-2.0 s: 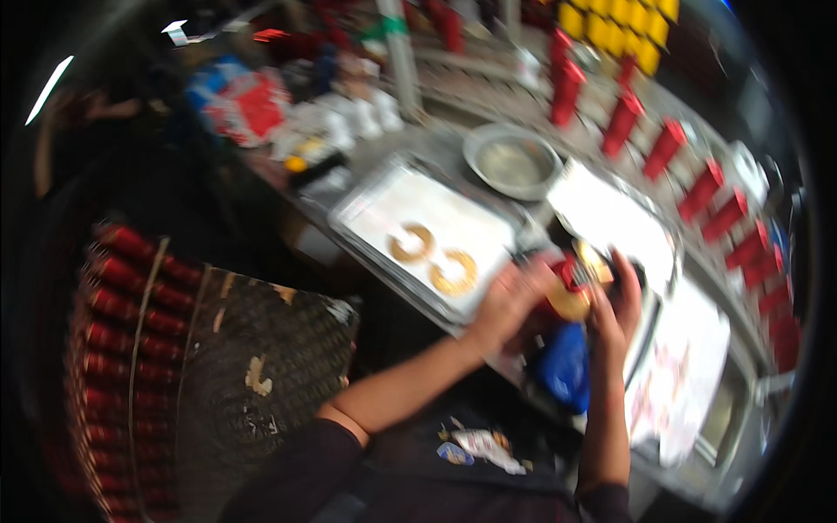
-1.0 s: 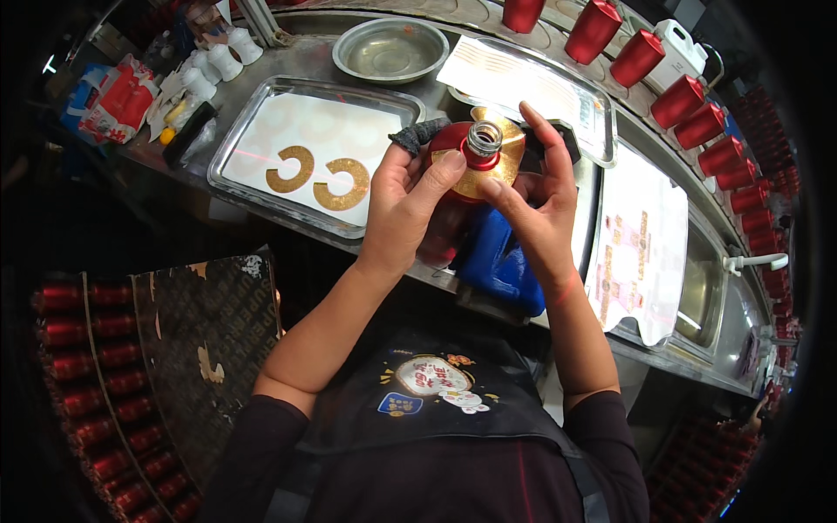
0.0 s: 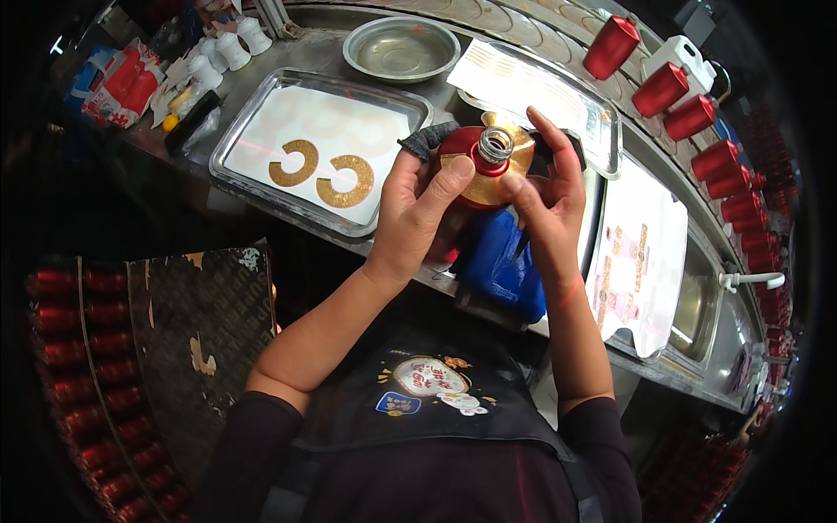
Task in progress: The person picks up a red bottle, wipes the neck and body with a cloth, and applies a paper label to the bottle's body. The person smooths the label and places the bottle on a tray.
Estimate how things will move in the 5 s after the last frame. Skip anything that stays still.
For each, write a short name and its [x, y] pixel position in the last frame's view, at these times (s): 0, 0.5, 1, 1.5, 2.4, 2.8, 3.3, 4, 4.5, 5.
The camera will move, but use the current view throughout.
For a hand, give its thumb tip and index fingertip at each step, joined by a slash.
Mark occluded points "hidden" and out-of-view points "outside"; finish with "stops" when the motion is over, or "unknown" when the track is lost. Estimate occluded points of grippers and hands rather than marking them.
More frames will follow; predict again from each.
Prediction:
red bottle: [476, 175] [477, 167] [476, 172] [474, 186] [465, 194] [470, 194] [460, 196] [462, 202] [467, 200] [464, 196]
gold C-shaped label: [489, 187] [481, 179] [490, 186] [476, 178] [464, 205] [472, 213] [458, 211] [457, 216] [465, 216] [468, 212]
left hand: [459, 157]/[461, 133] [484, 231]/[474, 174] [471, 218]/[461, 182] [488, 222]/[450, 154] [464, 261]/[470, 140] [469, 199]/[473, 147] [465, 213]/[462, 153] [474, 218]/[467, 175] [489, 218]/[482, 158] [470, 220]/[474, 150]
right hand: [509, 172]/[533, 114] [512, 166]/[533, 114] [511, 162]/[533, 110] [515, 144]/[522, 100] [508, 173]/[522, 116] [485, 195]/[522, 120] [482, 199]/[500, 135] [486, 206]/[503, 147] [493, 204]/[516, 138] [510, 208]/[520, 161]

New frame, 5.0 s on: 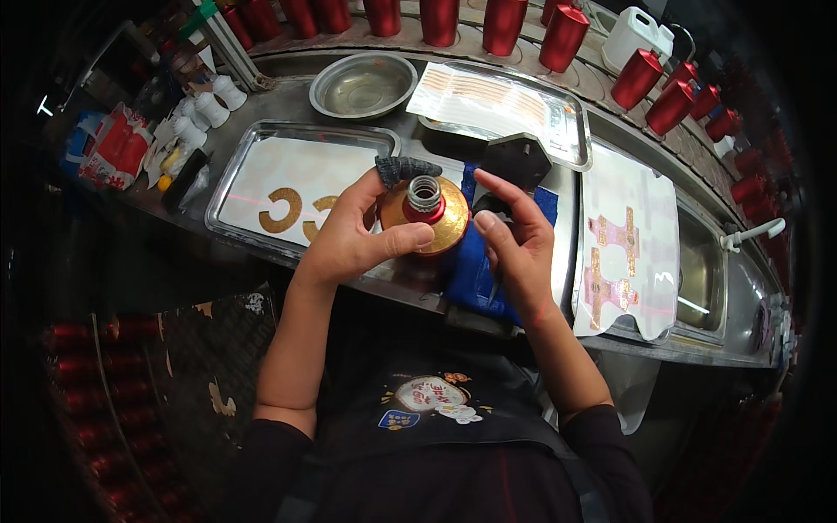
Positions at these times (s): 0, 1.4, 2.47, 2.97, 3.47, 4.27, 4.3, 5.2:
red bottle: [425, 217] [424, 217] [432, 209] [435, 202] [444, 205] [425, 210] [429, 210] [435, 224]
gold C-shaped label: [432, 231] [425, 234] [430, 226] [432, 215] [438, 219] [420, 216] [422, 215] [433, 241]
dark blue scraper: [494, 216] [502, 243] [514, 192] [468, 215] [458, 223] [457, 231] [454, 231] [499, 194]
left hand: [432, 238]/[430, 173] [431, 251]/[422, 173] [452, 250]/[428, 180] [445, 250]/[427, 168] [466, 243]/[433, 169] [457, 250]/[410, 170] [460, 254]/[417, 172] [452, 271]/[424, 193]
right hand: [473, 220]/[477, 173] [501, 177]/[480, 176] [494, 205]/[504, 186] [475, 228]/[469, 216] [457, 234]/[456, 221] [444, 238]/[444, 222] [442, 238]/[441, 222] [481, 188]/[492, 175]

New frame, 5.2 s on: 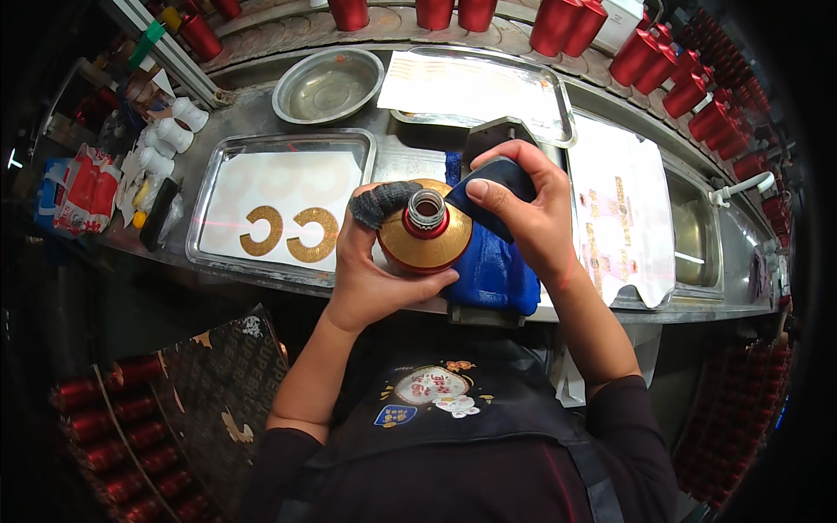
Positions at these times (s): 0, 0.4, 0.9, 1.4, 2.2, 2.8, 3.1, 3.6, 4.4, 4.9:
red bottle: [425, 230] [418, 229] [422, 230] [428, 212] [483, 237] [505, 227] [507, 222] [504, 221] [502, 227] [503, 233]
gold C-shaped label: [425, 248] [420, 254] [428, 254] [442, 227] [476, 140] [491, 150] [497, 153] [504, 159] [500, 164] hidden
dark blue scraper: [489, 192] [478, 183] [447, 130] [458, 282] [558, 311] hidden hidden hidden hidden [644, 235]
left hand: [449, 277]/[408, 198] [441, 291]/[393, 182] [449, 287]/[410, 186] [476, 246]/[402, 189] [512, 218]/[453, 153] [529, 214]/[456, 186] [527, 246]/[467, 195] [508, 262]/[464, 195] [376, 74]/[357, 66] [605, 145]/[592, 96]
right hand: [470, 189]/[480, 172] [454, 174]/[462, 149] [425, 157]/[433, 133] [464, 285]/[445, 276] [535, 312]/[545, 265] [509, 305]/[538, 241] [510, 304]/[529, 241] [515, 312]/[536, 246] [515, 321]/[525, 260] [607, 177]/[598, 180]

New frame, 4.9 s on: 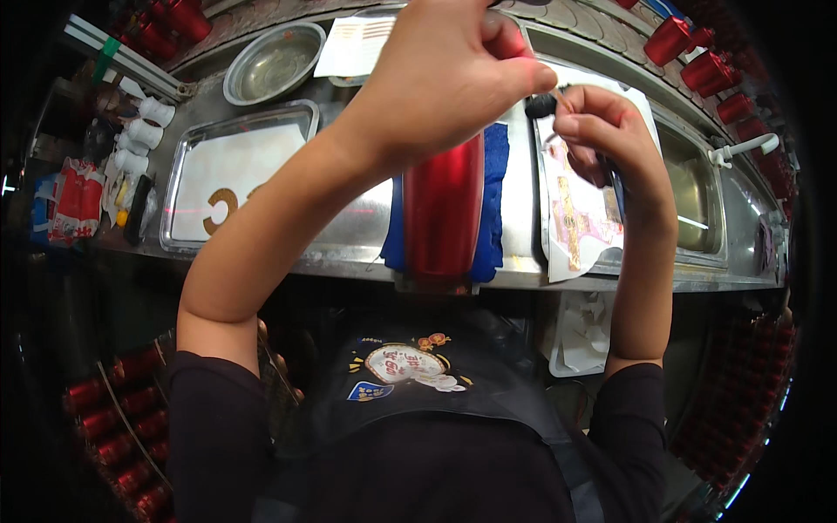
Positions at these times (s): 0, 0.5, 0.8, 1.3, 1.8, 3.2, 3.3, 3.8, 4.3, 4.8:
red bottle: [442, 196] [442, 196] [442, 196] [442, 196] [433, 191] [435, 185] [437, 182] stops
dark blue scraper: [615, 190] [503, 335] [504, 326] [504, 328] [502, 331] [503, 336] [504, 334] [504, 331] [509, 328] [504, 332]
thin gold strip label: [555, 115] [444, 272] [445, 261] [445, 260] [450, 261] [449, 261] [453, 261] [449, 259] [464, 260] [449, 260]
left hand: [544, 76]/[526, 23] [411, 276]/[380, 227] [415, 254]/[387, 236] [404, 246]/[383, 197] [429, 250]/[402, 193] [415, 246]/[398, 189] [430, 251]/[403, 189] [412, 244]/[394, 187] [447, 256]/[408, 188] [408, 244]/[401, 191]
right hand: [559, 118]/[551, 124] [473, 272]/[479, 278] [475, 264]/[484, 270] [478, 267]/[487, 274] stops

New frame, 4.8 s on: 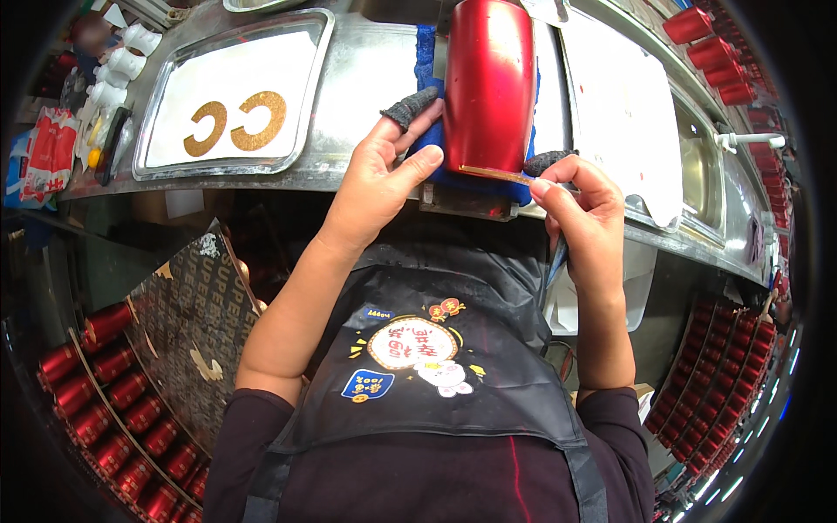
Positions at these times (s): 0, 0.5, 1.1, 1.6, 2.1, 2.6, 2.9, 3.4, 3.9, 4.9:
thin gold strip label: [496, 174] [500, 174] [512, 185] [487, 173] [494, 173] [493, 172] [500, 174] [492, 172] [499, 174] [492, 178]
left hand: [448, 152]/[435, 98] [467, 160]/[434, 98] [486, 196]/[475, 174] [446, 169]/[432, 156] [461, 158]/[428, 93] [451, 152]/[423, 94] [467, 161]/[432, 95] [449, 207]/[445, 178] [448, 207]/[446, 184] [479, 186]/[504, 163]

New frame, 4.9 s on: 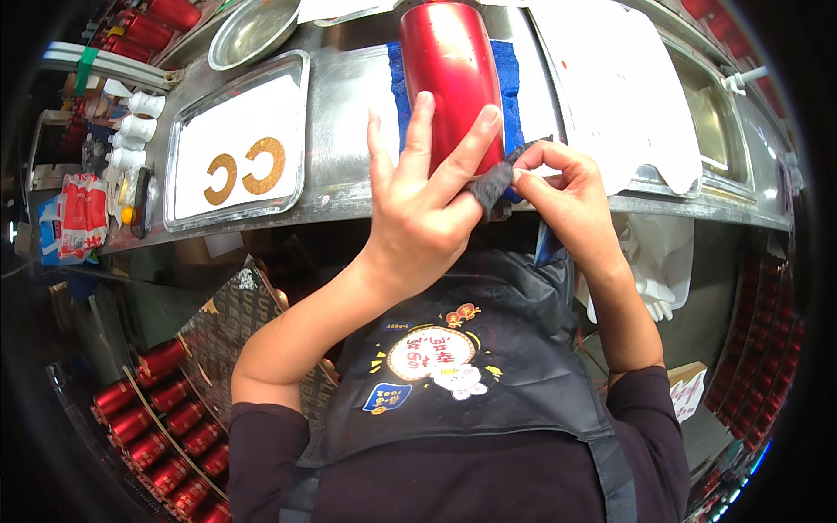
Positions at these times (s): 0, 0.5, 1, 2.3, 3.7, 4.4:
dark blue scraper: [548, 243] [564, 272] [567, 246] [555, 243] [551, 245] [576, 242]
left hand: [467, 192]/[486, 165] [434, 222]/[422, 190] [433, 219]/[439, 192] [460, 212]/[485, 184] [461, 195]/[442, 127] [447, 219]/[432, 181]
right hand: [508, 180]/[516, 185] [529, 193]/[537, 196] [530, 178]/[538, 183] [517, 179]/[526, 186] [504, 185]/[514, 189] [528, 170]/[535, 176]

